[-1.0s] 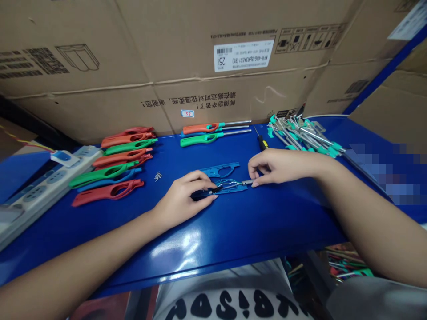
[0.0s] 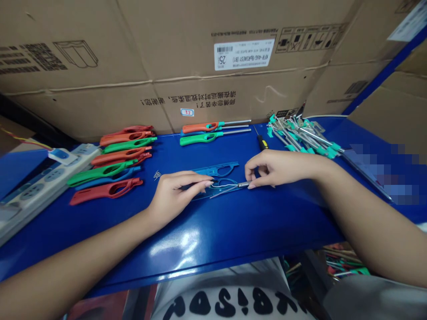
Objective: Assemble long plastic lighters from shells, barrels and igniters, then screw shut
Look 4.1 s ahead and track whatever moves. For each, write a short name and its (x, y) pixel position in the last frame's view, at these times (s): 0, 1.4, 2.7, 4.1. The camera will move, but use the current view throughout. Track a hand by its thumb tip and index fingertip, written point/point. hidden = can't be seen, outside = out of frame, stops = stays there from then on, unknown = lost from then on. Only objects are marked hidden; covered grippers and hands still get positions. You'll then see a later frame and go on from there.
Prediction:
metal barrel with teal tip and wires: (254, 183) (253, 183) (260, 179) (251, 174)
right hand: (251, 188)/(252, 185) (252, 186)/(256, 185) (223, 197)/(216, 194) (225, 201)/(220, 194)

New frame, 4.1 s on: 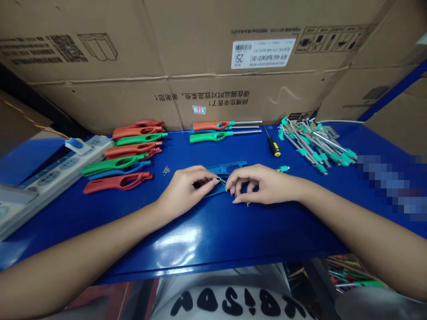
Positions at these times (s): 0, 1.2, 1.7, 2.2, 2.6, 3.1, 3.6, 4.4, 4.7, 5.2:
metal barrel with teal tip and wires: (263, 175) (265, 167) (264, 167) (257, 166) (257, 165) (255, 166) (255, 167) (258, 172) (257, 175) (258, 179)
left hand: (219, 181)/(220, 183) (220, 184)/(221, 183) (219, 183)/(221, 182) (218, 180)/(219, 179) (217, 178)/(218, 178) (217, 177)/(216, 178) (215, 174)/(212, 175) (214, 176)/(212, 178) stops
right hand: (234, 201)/(230, 194) (231, 190)/(226, 189) (228, 188)/(225, 186) (232, 188)/(221, 181) (234, 185)/(224, 182) (232, 189)/(223, 187) (249, 171)/(249, 170) (254, 176)/(251, 173) (254, 176)/(251, 179) (254, 181)/(253, 180)

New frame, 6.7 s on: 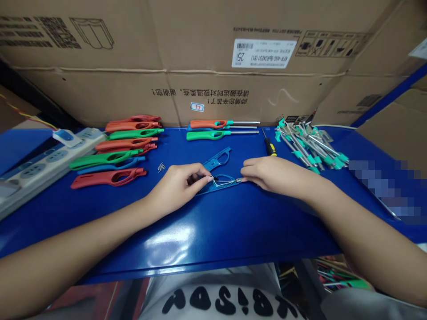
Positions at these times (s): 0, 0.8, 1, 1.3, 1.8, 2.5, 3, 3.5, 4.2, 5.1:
metal barrel with teal tip and wires: (254, 179) (254, 181) (252, 182) (251, 182) (250, 182) (246, 182) (245, 184) (245, 183) (245, 183) hidden
left hand: (212, 179)/(212, 182) (212, 178)/(212, 179) (212, 179)/(213, 179) (213, 178)/(215, 177) (212, 180)/(212, 182) (208, 183)/(212, 184) (207, 183)/(211, 186) (205, 187)/(203, 189) (205, 194)/(205, 186) (212, 192)/(220, 190)
right hand: (244, 178)/(252, 185) (234, 190)/(232, 180) (232, 189)/(229, 184) (232, 189)/(229, 183) (233, 188)/(231, 183) (234, 190)/(235, 187) (233, 190)/(235, 188) (232, 190)/(235, 187) (231, 191)/(236, 187) (232, 185)/(235, 185)

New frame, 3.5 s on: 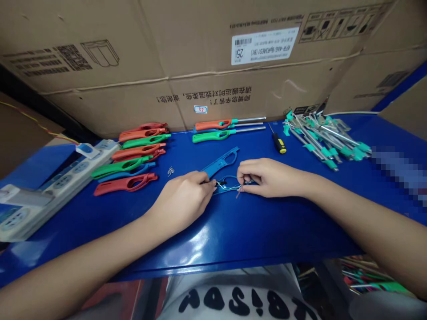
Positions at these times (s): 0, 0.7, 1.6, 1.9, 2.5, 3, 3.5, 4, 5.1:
blue lighter shell half with igniter: (220, 188) (221, 188) (229, 185) (230, 184) (229, 187) (231, 187) (229, 187) (232, 186) (233, 182)
metal barrel with teal tip and wires: (254, 182) (253, 182) hidden hidden (264, 175) (262, 173) (263, 176) (266, 172) (266, 178)
left hand: (214, 188)/(212, 190) (215, 195)/(214, 187) (221, 193)/(229, 190) (216, 193)/(229, 191) (222, 195)/(227, 189) (221, 196)/(222, 193) (218, 195)/(224, 180) (220, 194)/(228, 188) (219, 191)/(231, 179)
right hand: (241, 189)/(244, 187) (240, 191)/(245, 186) (241, 184)/(244, 184) (245, 185)/(243, 188) (239, 186)/(240, 185) (238, 188)/(233, 182) (240, 199)/(232, 185) (241, 182)/(240, 185) (285, 129)/(283, 127)

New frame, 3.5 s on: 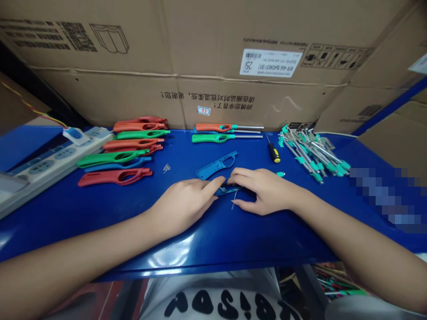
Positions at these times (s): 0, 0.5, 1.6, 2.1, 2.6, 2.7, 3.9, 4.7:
teal plastic trigger: hidden hidden (285, 130) (244, 173) (238, 174) (234, 180) (223, 190) (227, 190)
left hand: (214, 196)/(221, 182) (216, 195)/(224, 191) (216, 192)/(228, 182) (216, 192)/(226, 179) (217, 192)/(224, 183) (215, 194)/(223, 186) (214, 199)/(218, 189) (215, 198)/(230, 186)
right hand: (235, 202)/(227, 187) (237, 186)/(236, 188) (281, 140)/(278, 139) (245, 177)/(247, 171) (245, 178)/(246, 178) (241, 182)/(241, 183) (231, 192)/(234, 194) (235, 181)/(232, 180)

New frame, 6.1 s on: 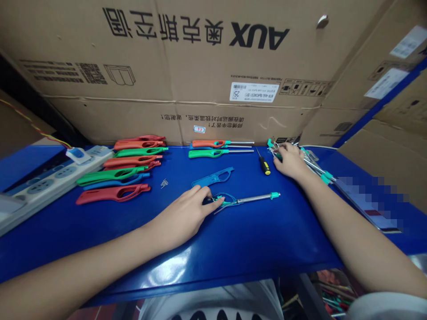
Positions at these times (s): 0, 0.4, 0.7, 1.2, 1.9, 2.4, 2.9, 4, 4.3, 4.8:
blue lighter shell half with igniter: (225, 200) (224, 200) (225, 200) (224, 200) (207, 206) (214, 207) stops
small white and metal lever piece: hidden hidden hidden (281, 143) (192, 177) (207, 185) (216, 194) (217, 199) stops
left hand: (206, 208)/(225, 201) (205, 208)/(225, 201) (206, 208)/(225, 200) (210, 209)/(226, 200) (206, 184)/(215, 185) (213, 190)/(211, 184) (216, 193)/(217, 196) (217, 199)/(217, 195) stops

